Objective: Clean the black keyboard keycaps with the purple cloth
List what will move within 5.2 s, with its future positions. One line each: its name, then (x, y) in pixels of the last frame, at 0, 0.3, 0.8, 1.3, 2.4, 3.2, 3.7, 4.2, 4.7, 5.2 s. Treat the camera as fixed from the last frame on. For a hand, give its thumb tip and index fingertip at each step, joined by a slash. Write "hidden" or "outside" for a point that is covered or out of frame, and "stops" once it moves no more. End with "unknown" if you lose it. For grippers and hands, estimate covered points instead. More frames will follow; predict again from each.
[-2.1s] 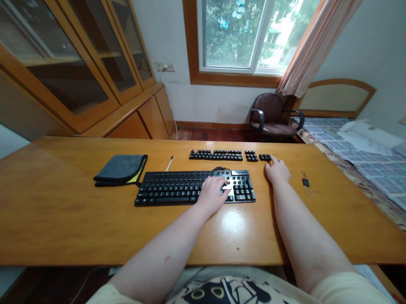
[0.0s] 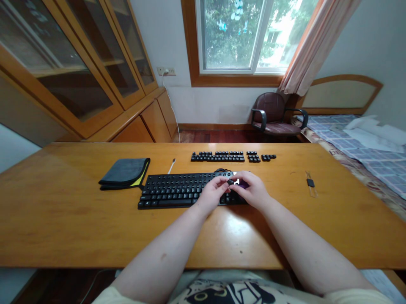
purple cloth: (243, 185) (243, 185) (242, 186) (238, 176) (232, 183) (228, 185) (230, 187) (231, 186) (230, 188) (228, 190)
left hand: (231, 183)/(230, 182) (231, 184)/(230, 181) (229, 183)/(230, 179) (228, 181)/(228, 177) (228, 181)/(227, 178) (228, 182)/(225, 182) (227, 182)/(225, 183) (228, 182)/(225, 179) (227, 182)/(226, 175) (227, 181)/(226, 175)
right hand: (231, 186)/(230, 181) (231, 187)/(231, 181) (231, 188)/(229, 181) (239, 177)/(236, 173) (233, 182)/(234, 186) (229, 186)/(228, 179) (230, 186)/(229, 183) (232, 182)/(230, 182) (232, 182)/(232, 182) (229, 184)/(228, 179)

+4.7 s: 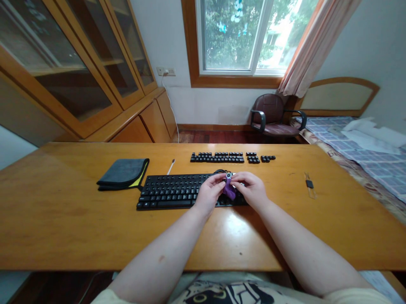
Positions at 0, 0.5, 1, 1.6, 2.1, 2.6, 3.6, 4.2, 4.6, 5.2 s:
purple cloth: (229, 189) (227, 191) (229, 190) (232, 187) (230, 190) (232, 189) (229, 190) (233, 192) (233, 183) (241, 187)
left hand: (227, 183)/(225, 176) (227, 182)/(225, 176) (228, 183)/(224, 179) (228, 184)/(224, 180) (228, 185)/(225, 182) (228, 186)/(224, 180) (227, 190)/(227, 185) (228, 189)/(226, 184) (227, 185)/(220, 179) (229, 188)/(223, 184)
right hand: (232, 183)/(231, 183) (228, 185)/(228, 180) (231, 183)/(230, 179) (233, 180)/(231, 179) (228, 187)/(228, 180) (230, 182)/(230, 182) (226, 186)/(228, 186) (228, 182)/(231, 183) (234, 176)/(237, 176) (227, 188)/(225, 183)

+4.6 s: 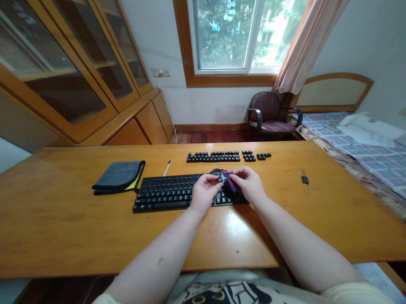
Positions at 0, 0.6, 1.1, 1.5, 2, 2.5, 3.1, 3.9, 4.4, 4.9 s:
purple cloth: (230, 182) (237, 186) (239, 184) (255, 175) hidden hidden (264, 192) (265, 188) hidden hidden
black keycap: (221, 179) (223, 183) (224, 184) (241, 173) (245, 179) stops
left hand: (224, 184)/(217, 179) (226, 187)/(220, 183) (223, 185)/(221, 183) (225, 189)/(227, 181) (232, 204)/(232, 184) (231, 205)/(233, 184) unknown
right hand: (231, 175)/(234, 174) (224, 187)/(222, 182) (227, 187)/(225, 183) (244, 176)/(242, 173) (246, 182)/(245, 180) (246, 183)/(243, 181) (244, 182)/(247, 179) (246, 175)/(249, 178) (261, 162)/(267, 154) (265, 163)/(266, 162)

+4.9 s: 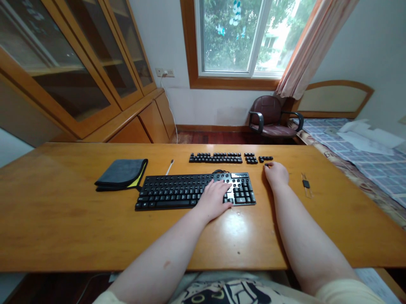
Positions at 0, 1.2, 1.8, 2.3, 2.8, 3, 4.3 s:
purple cloth: hidden (236, 189) (231, 180) (235, 184) (235, 189) (230, 189) (230, 193)
black keycap: (266, 164) (227, 182) (224, 179) (226, 181) (226, 181) (225, 181) (227, 184)
left hand: (232, 207)/(233, 185) (226, 187)/(228, 183) (223, 184)/(226, 180) (224, 185)/(226, 180) (224, 185)/(228, 180) (224, 184)/(227, 179) (225, 187)/(230, 184)
right hand: (265, 166)/(266, 165) (230, 189)/(226, 186) (234, 178)/(233, 174) (235, 176)/(237, 179) (233, 178)/(235, 177) (232, 180)/(232, 178) (232, 184)/(230, 183)

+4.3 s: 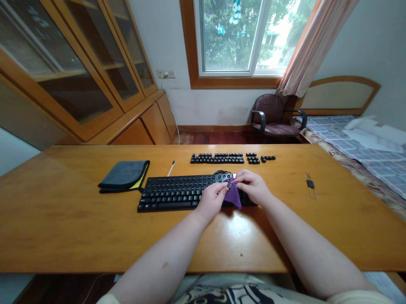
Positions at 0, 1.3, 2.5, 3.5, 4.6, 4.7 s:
purple cloth: (233, 194) (232, 192) (230, 193) (230, 197) (241, 182) (243, 186)
right hand: (235, 185)/(232, 184) (234, 183)/(232, 181) (231, 183)/(231, 183) (227, 188)/(229, 188) (245, 173)/(243, 172) (246, 177)/(243, 175)

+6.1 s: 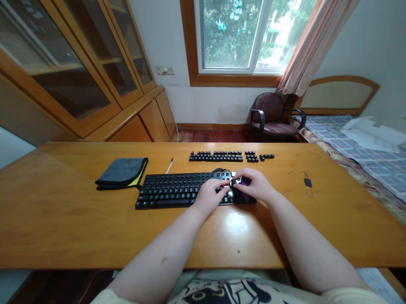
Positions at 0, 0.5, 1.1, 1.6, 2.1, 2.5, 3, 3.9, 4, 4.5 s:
purple cloth: (245, 182) (261, 190) (258, 192) (259, 193) (261, 195) (261, 196) (260, 172) (259, 174) (257, 173) (239, 191)
black keycap: (233, 182) (243, 177) (240, 179) (239, 182) (239, 181) (239, 181) (240, 179) (240, 179) (240, 179) hidden
black keycap: (263, 159) (263, 159) (263, 159) (263, 159) (263, 159) (263, 159) (263, 159) (264, 160) (262, 161) (229, 180)
right hand: (236, 184)/(234, 180) (244, 179)/(242, 177) (243, 180)/(239, 179) (241, 184)/(238, 181) (241, 184)/(239, 182) (240, 184)/(239, 185) (262, 164)/(267, 157) (263, 162)/(265, 158) (260, 160)/(261, 156) (231, 182)/(230, 177)

